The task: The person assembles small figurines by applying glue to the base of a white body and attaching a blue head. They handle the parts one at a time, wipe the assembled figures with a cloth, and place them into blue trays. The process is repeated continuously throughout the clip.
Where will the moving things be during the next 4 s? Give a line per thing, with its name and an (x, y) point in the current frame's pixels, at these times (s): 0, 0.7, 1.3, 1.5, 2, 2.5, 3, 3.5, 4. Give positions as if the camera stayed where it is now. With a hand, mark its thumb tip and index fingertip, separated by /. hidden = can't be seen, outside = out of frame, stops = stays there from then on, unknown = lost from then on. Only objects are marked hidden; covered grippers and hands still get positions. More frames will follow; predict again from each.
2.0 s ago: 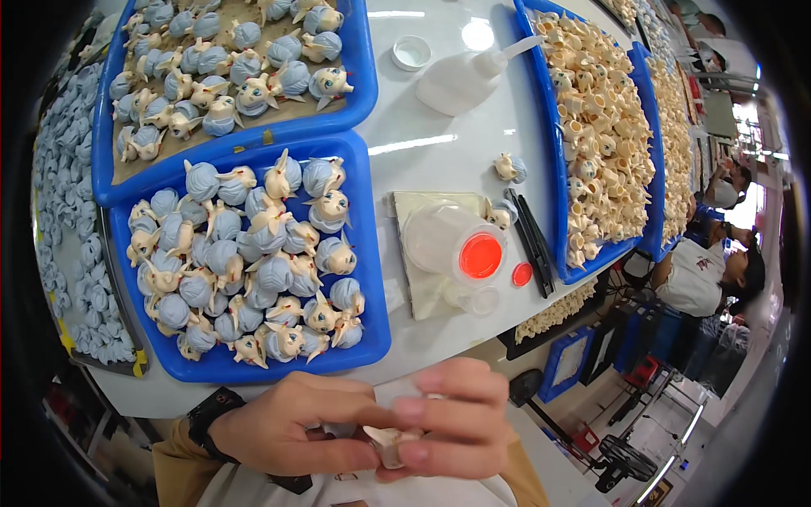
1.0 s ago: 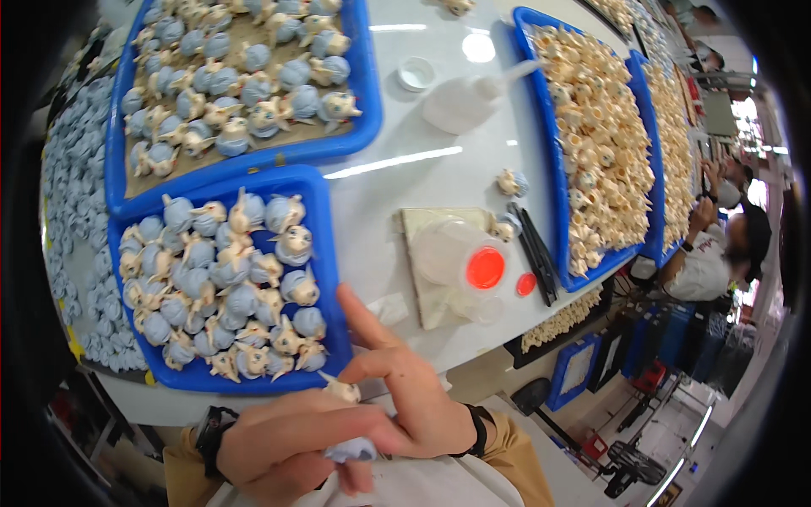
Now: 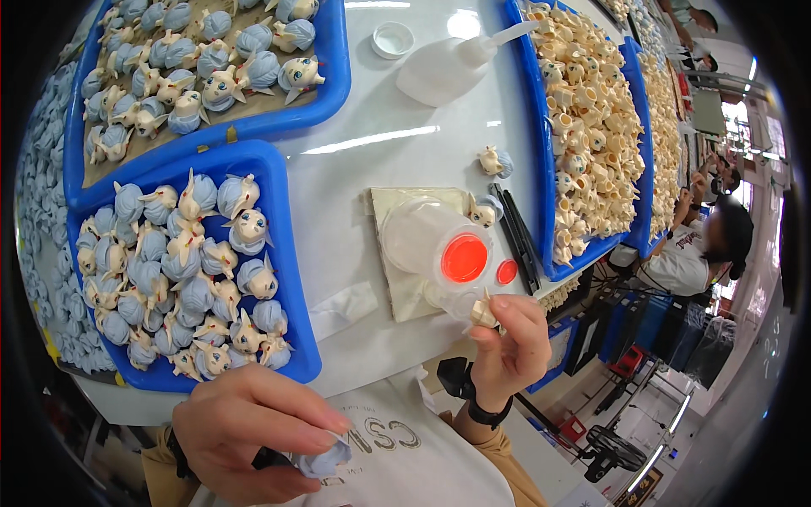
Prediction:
cream doll head with pointed ears: (484, 313) (475, 310) (428, 446) (400, 435) (379, 431) (150, 332) hidden hidden hidden
light blue doll hair piece: (323, 456) (323, 462) (363, 417) (365, 419) (359, 429) (135, 317) hidden hidden hidden
left hand: (310, 473)/(308, 430) (319, 475)/(319, 433) (344, 443)/(351, 391) (343, 443)/(350, 390) (364, 469)/(359, 387) (181, 363)/(126, 287) (81, 343)/(35, 290) (124, 378)/(54, 314) (101, 340)/(59, 302)
right hand: (461, 330)/(497, 301) (453, 324)/(480, 294) (408, 482)/(440, 430) (374, 454)/(400, 420) (393, 438)/(398, 417) (582, 252)/(586, 235) (590, 261)/(599, 250) (607, 271)/(621, 255) (606, 268)/(618, 250)

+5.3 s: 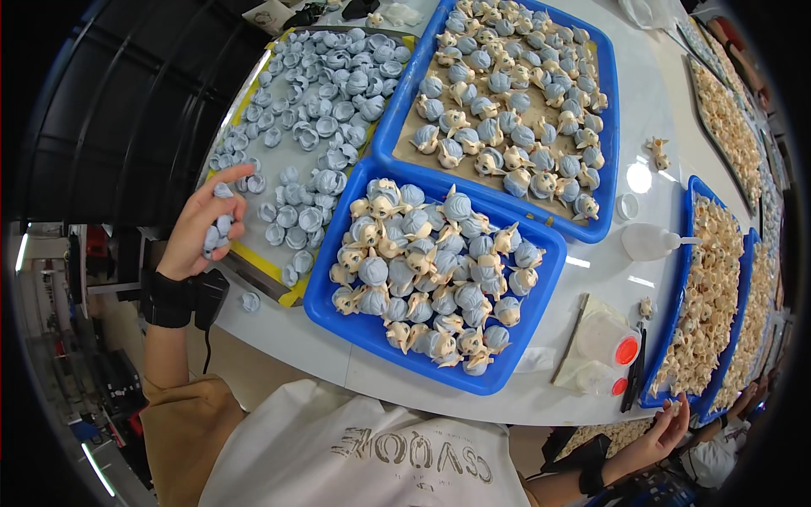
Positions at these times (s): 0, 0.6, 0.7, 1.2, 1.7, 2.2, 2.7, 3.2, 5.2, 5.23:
bunch of light blue hair pieces: (218, 228) (208, 241) (205, 239) (218, 323) (236, 309) (466, 409) (504, 390) (503, 387) (491, 420) (494, 415)
light blue doll hair piece: (250, 302) (250, 302) (250, 302) (250, 302) (251, 300) (502, 424) (534, 451) (549, 424) (519, 435) (523, 430)
cream doll head with pointed ears: hidden hidden hidden hidden hidden (542, 425) (568, 432) (574, 406) (529, 447) (536, 447)
left hand: (230, 197)/(246, 171) (190, 212)/(207, 201) (193, 206)/(205, 202) (230, 307)/(231, 311) (251, 305)/(249, 293) (490, 421)/(498, 417) (517, 392)/(524, 403) (525, 389)/(529, 396) (489, 457)/(520, 431) (491, 453)/(523, 426)
right hand: (675, 412)/(685, 402) (677, 409)/(686, 398) (677, 408)/(685, 398) (673, 408)/(681, 399) (671, 413)/(681, 402) (497, 451)/(518, 430) (499, 462)/(542, 426) (526, 436)/(553, 399) (512, 466)/(537, 440) (518, 464)/(541, 437)

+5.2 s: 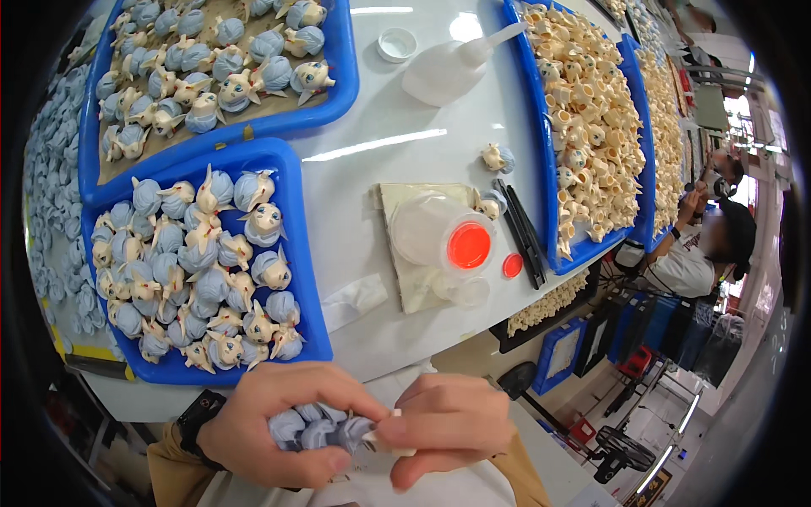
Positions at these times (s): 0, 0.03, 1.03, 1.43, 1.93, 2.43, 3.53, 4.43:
bunch of light blue hair pieces: (310, 430) (307, 426) (181, 361) (201, 367) (193, 382) (207, 413) (238, 413) (309, 403)
light blue doll hair piece: (359, 433) (358, 428) (161, 320) (191, 337) (186, 363) (208, 416) (270, 428) (359, 408)
cream doll head with pointed ears: (390, 435) (397, 436) (495, 309) (488, 304) (492, 307) (483, 300) (482, 299) (384, 412)
left hand: (348, 464)/(372, 415) (344, 461)/(370, 410) (133, 306)/(183, 290) (140, 324)/(213, 302) (142, 345)/(200, 338) (178, 427)/(218, 366) (258, 449)/(269, 370) (350, 435)/(364, 383)
right hand: (386, 461)/(389, 429) (390, 458)/(386, 429) (468, 322)/(508, 297) (463, 317)/(498, 295) (467, 321)/(506, 301) (465, 313)/(494, 284) (467, 318)/(492, 290) (363, 428)/(391, 402)

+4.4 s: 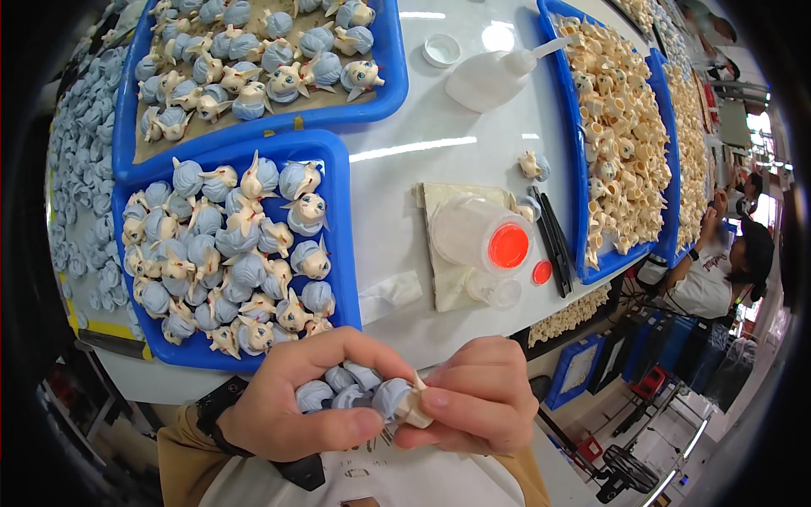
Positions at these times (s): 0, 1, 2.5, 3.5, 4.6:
clear squeeze bottle with nozzle: (489, 79) (489, 79) (489, 79) (492, 84) (579, 355)
bunch of light blue hair pieces: (340, 392) (147, 384) (145, 387) (226, 413) (236, 408)
cream doll head with pointed ears: (414, 404) (300, 317) (305, 292) hidden hidden
left hand: (380, 425)/(396, 375) (96, 347)/(136, 341) (93, 372)/(158, 362) (157, 385)/(276, 404) (176, 403)/(228, 371)
right hand: (389, 421)/(424, 394) (325, 331)/(287, 272) (332, 312)/(305, 268) (514, 127)/(528, 65) (568, 371)/(574, 325)

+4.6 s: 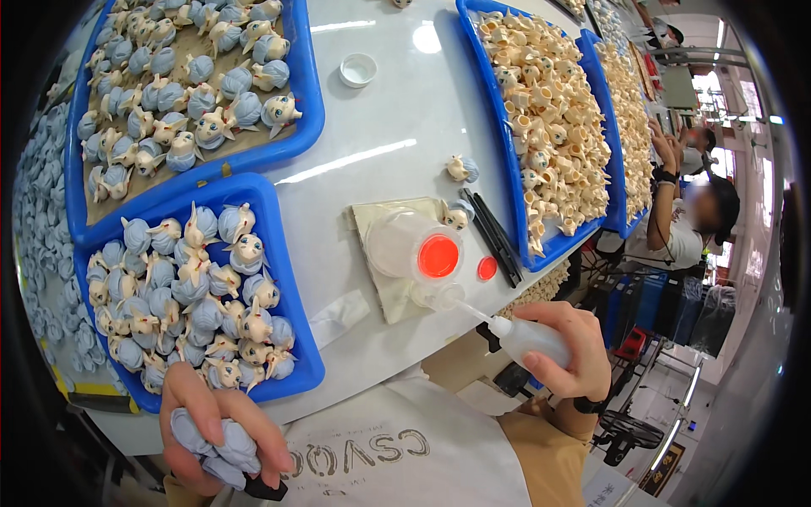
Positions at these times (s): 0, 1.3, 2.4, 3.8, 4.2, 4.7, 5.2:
clear squeeze bottle with nozzle: (535, 342) (534, 342) (534, 343) (549, 269) (414, 96) stops
bunch of light blue hair pieces: (218, 446) (212, 436) hidden (226, 445) (277, 467) (313, 484) (322, 439)
left hand: (167, 451)/(203, 414) (141, 410)/(215, 403) unknown
right hand: (529, 358)/(526, 314) (529, 357)/(527, 315) (529, 360)/(528, 314) (548, 291)/(548, 247) (437, 120)/(449, 81) outside/(357, 495) (373, 462)/(382, 436)

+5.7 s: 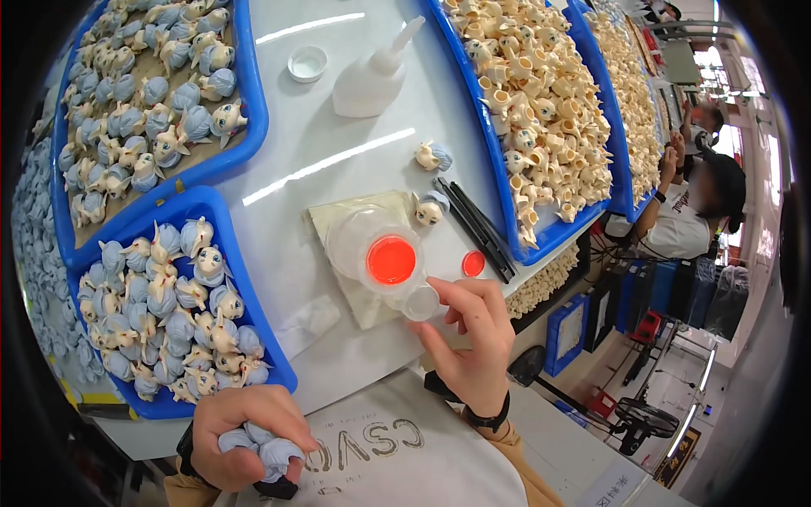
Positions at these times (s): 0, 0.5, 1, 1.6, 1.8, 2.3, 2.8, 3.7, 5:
bunch of light blue hair pieces: (260, 450) (261, 455) (276, 450) (298, 465) (302, 466) (266, 445) (241, 437) (250, 442) (282, 438)
cream doll head with pointed ears: (528, 234) (528, 234) (528, 234) (337, 460) (345, 453) (439, 382) (415, 333) (406, 345) (297, 456)
left hand: (247, 460)/(303, 439) (247, 469)/(298, 446) (296, 471)/(316, 431) (342, 499)/(361, 436) (336, 501)/(357, 438) (286, 476)/(310, 432) (264, 482)/(270, 418) (279, 487)/(287, 423) (316, 465)/(318, 430)
right hand: (420, 322)/(434, 285) (412, 336)/(429, 301) (558, 247)/(567, 228) (344, 451)/(316, 469) (367, 444)/(342, 457) (443, 408)/(477, 351) (408, 346)/(440, 318) (409, 354)/(426, 330) (312, 473)/(312, 450)

